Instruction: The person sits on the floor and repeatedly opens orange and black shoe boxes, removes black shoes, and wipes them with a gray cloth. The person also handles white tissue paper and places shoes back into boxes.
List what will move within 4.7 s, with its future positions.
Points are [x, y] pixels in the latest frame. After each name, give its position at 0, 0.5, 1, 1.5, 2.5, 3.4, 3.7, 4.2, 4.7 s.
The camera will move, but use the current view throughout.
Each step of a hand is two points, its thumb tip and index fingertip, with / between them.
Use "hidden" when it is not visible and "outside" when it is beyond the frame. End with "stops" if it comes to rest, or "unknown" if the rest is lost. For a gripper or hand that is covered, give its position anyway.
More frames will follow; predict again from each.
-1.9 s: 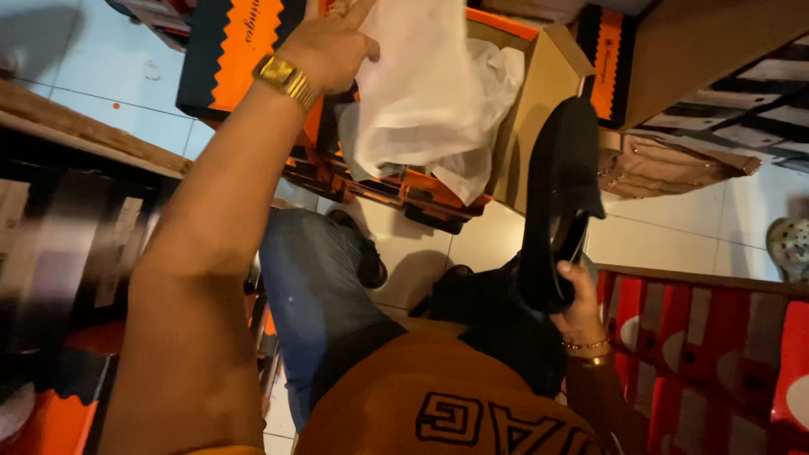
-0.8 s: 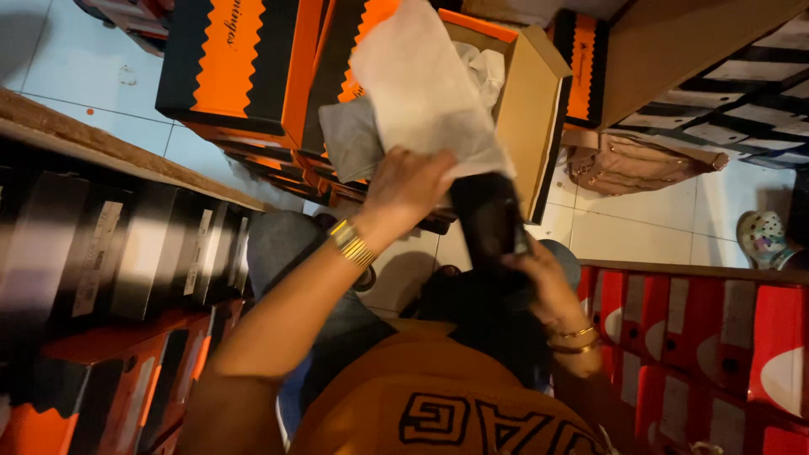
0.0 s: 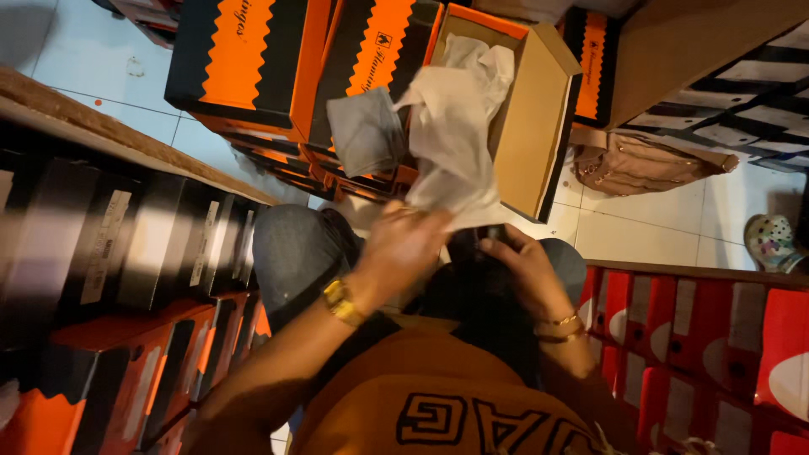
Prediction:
white tissue shoe bag: [453, 145] [483, 162] [454, 161] [456, 150] [617, 151] [488, 75] [493, 72] [492, 79] [496, 85]
shoe wrapped in white tissue: [483, 66] [483, 66] [483, 66] [483, 66] [470, 71] [441, 44] [441, 57] [445, 70] [446, 71]
left hand: [450, 233]/[450, 235] [463, 277]/[476, 267] [463, 267]/[448, 226] [454, 243]/[452, 234] [440, 93]/[406, 98] [441, 141]/[449, 118] [446, 150]/[450, 136] [443, 154]/[444, 143] [473, 169]/[458, 178]
right hand: [480, 252]/[481, 245] [499, 228]/[515, 217] [518, 236]/[520, 231] [536, 222]/[523, 212] [606, 226]/[603, 217] [445, 152]/[487, 129] [460, 155]/[486, 129] [461, 145]/[468, 142] [480, 149]/[479, 139]

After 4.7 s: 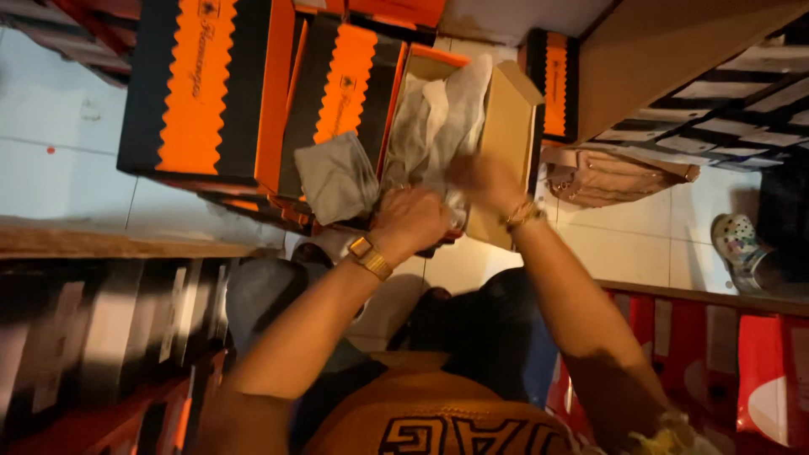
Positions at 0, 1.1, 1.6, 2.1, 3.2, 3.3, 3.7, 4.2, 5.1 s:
white tissue shoe bag: [465, 126] [460, 148] [460, 148] hidden hidden hidden hidden hidden hidden
orange and black shoe box: [455, 142] [454, 155] [467, 150] [450, 145] [515, 192] [523, 181] [556, 117] [574, 43] [564, 86]
left hand: [449, 216]/[435, 222] [460, 247]/[457, 240] [426, 264]/[412, 232] [427, 237]/[408, 231] [496, 167]/[450, 162] [500, 145]/[455, 154] [501, 161]/[460, 133] [460, 195]/[447, 158] [461, 187]/[453, 155]
right hand: [454, 189]/[453, 177] [547, 163]/[568, 162] [634, 170]/[580, 149] [451, 173]/[487, 133] [560, 302]/[560, 264] [585, 287]/[570, 257] [597, 197]/[581, 202] [607, 110]/[603, 119] [477, 188]/[476, 172]

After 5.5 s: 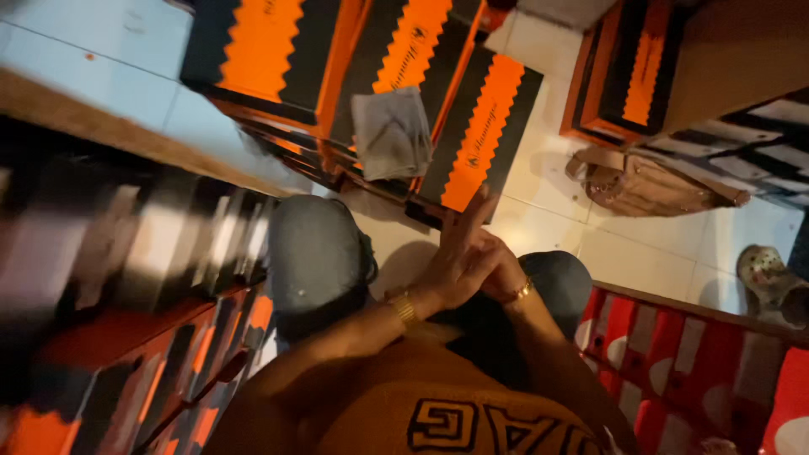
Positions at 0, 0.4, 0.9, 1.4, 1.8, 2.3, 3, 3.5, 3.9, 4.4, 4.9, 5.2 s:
orange and black shoe box: [483, 133] [483, 133] [483, 133] [486, 119] [480, 145] [476, 133] [483, 145] [481, 131] [487, 108] [490, 132] stops
black lace-up shoe: hidden hidden hidden hidden [468, 144] [466, 134] [416, 81] [383, 51] stops
black lace-up shoe: hidden hidden hidden hidden [506, 135] [506, 135] [506, 135] [509, 141] [577, 156] [539, 247] [395, 222] [377, 144]
gray cloth: [391, 134] [391, 134] [391, 134] [391, 134] [391, 134] [391, 134] [391, 134] [391, 134] [391, 134] [391, 134] [377, 137] [406, 122]
left hand: [506, 253]/[500, 200] [438, 254]/[462, 210] [468, 227]/[450, 215] [466, 228]/[439, 186] [446, 210]/[432, 222] [438, 203]/[424, 202] [435, 207]/[429, 198] [435, 202]/[427, 193] [455, 208]/[438, 168] [445, 269]/[475, 248] [393, 328]/[369, 325] [394, 261]/[387, 249]
right hand: [479, 233]/[462, 223] [469, 262]/[459, 260] [504, 204]/[495, 216] [473, 200]/[484, 190] [472, 193]/[481, 183] [451, 169]/[460, 171] [429, 70]/[450, 45] [487, 176]/[532, 140] [594, 205]/[601, 177] [588, 272]/[549, 218] [429, 165]/[413, 159] [404, 180]/[399, 160]

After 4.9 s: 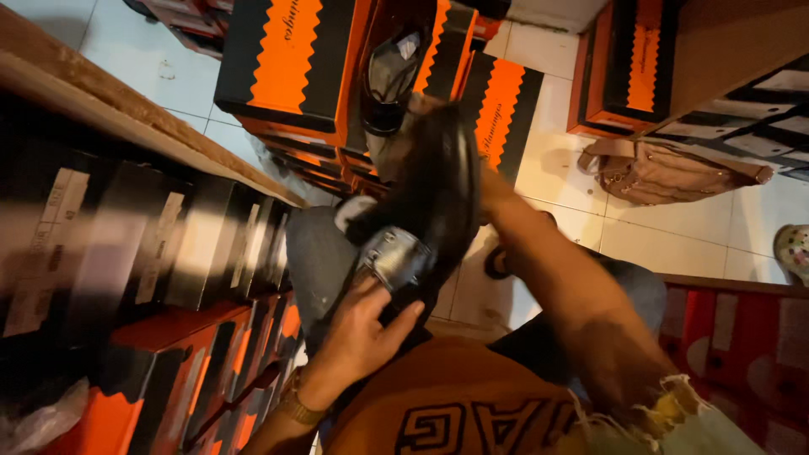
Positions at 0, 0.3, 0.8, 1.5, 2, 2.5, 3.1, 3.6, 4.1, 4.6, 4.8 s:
black lace-up shoe: [392, 66] [392, 66] [392, 66] [392, 66] [392, 66] [392, 66] [392, 66] [392, 66] [392, 66] [392, 66] [406, 49]
black lace-up shoe: [415, 215] [389, 145] [455, 153] [457, 99] [508, 97] [659, 175] [740, 132] hidden [627, 196] [498, 144] [518, 166]
gray cloth: [392, 149] [417, 132] [483, 85] [469, 213] [565, 206] [664, 90] [576, 130] [612, 129] [628, 153] [521, 207] [528, 206]
left hand: [422, 309]/[399, 311] [417, 240]/[410, 234] [465, 233]/[451, 224] [464, 181]/[455, 178] [507, 140]/[495, 134] [598, 192]/[585, 162] [534, 89]/[523, 75] [467, 123]/[477, 93] [569, 189]/[578, 160] [458, 164]/[461, 156] [396, 111]/[391, 97]
right hand: [441, 163]/[426, 160] [419, 183]/[413, 166] [524, 155]/[515, 96] [515, 241]/[499, 204] [563, 234]/[584, 187] [725, 95]/[691, 123] [572, 171]/[598, 143] [603, 161]/[601, 135] [605, 194]/[621, 172] [538, 204]/[527, 199] [554, 193]/[532, 193]

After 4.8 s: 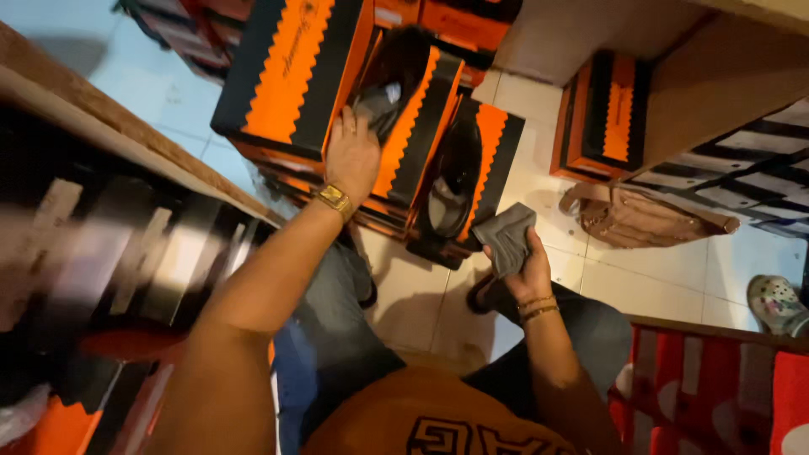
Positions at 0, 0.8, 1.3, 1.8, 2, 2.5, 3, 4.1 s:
black lace-up shoe: [389, 88] [509, 111] [537, 125] [468, 144] [450, 147] [447, 124] [464, 185] [386, 114]
gray cloth: [506, 238] [484, 205] [529, 196] [541, 147] [502, 182] [556, 193] [500, 148] [357, 142]
left hand: [381, 142]/[377, 128] [465, 188]/[452, 170] [488, 196]/[486, 179] [493, 160]/[487, 160] [433, 160]/[436, 111] [342, 95]/[392, 82] [434, 174]/[456, 163] [398, 206]/[397, 191]
right hand: [529, 227]/[510, 226] [507, 233]/[506, 206] [499, 246]/[503, 224] [503, 206]/[516, 187] [500, 229]/[499, 206] [559, 220]/[572, 201] [524, 199]/[526, 160] [432, 254]/[453, 234]

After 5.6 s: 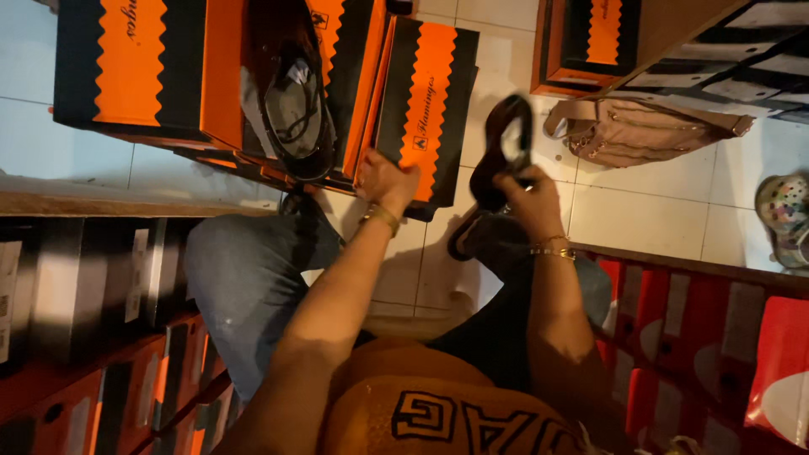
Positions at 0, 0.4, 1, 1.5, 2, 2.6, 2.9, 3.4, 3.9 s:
orange and black shoe box: [426, 111] [420, 112] [408, 106] [419, 103] [406, 118] [348, 126] [306, 123] [292, 109] [233, 113]
black lace-up shoe: [288, 88] [288, 88] [288, 88] [288, 88] [288, 88] [288, 88] [288, 88] [297, 76] [445, 118]
black lace-up shoe: [503, 152] [483, 160] [493, 153] [516, 129] [514, 106] [436, 118] [421, 127] [387, 103] hidden
left hand: [392, 160]/[367, 143] [416, 170]/[389, 161] [430, 195]/[440, 146] [442, 190]/[454, 179] [397, 179]/[395, 144] [361, 202]/[351, 167] [351, 211]/[334, 172] [357, 210]/[340, 178] [429, 207]/[388, 143]
right hand: [497, 180]/[511, 184] [491, 196]/[504, 195] [506, 175]/[515, 188] [530, 159]/[533, 174] [515, 157]/[526, 165] [427, 191]/[446, 174] [417, 192]/[439, 170] [302, 167]/[325, 136] [423, 226]/[438, 207]

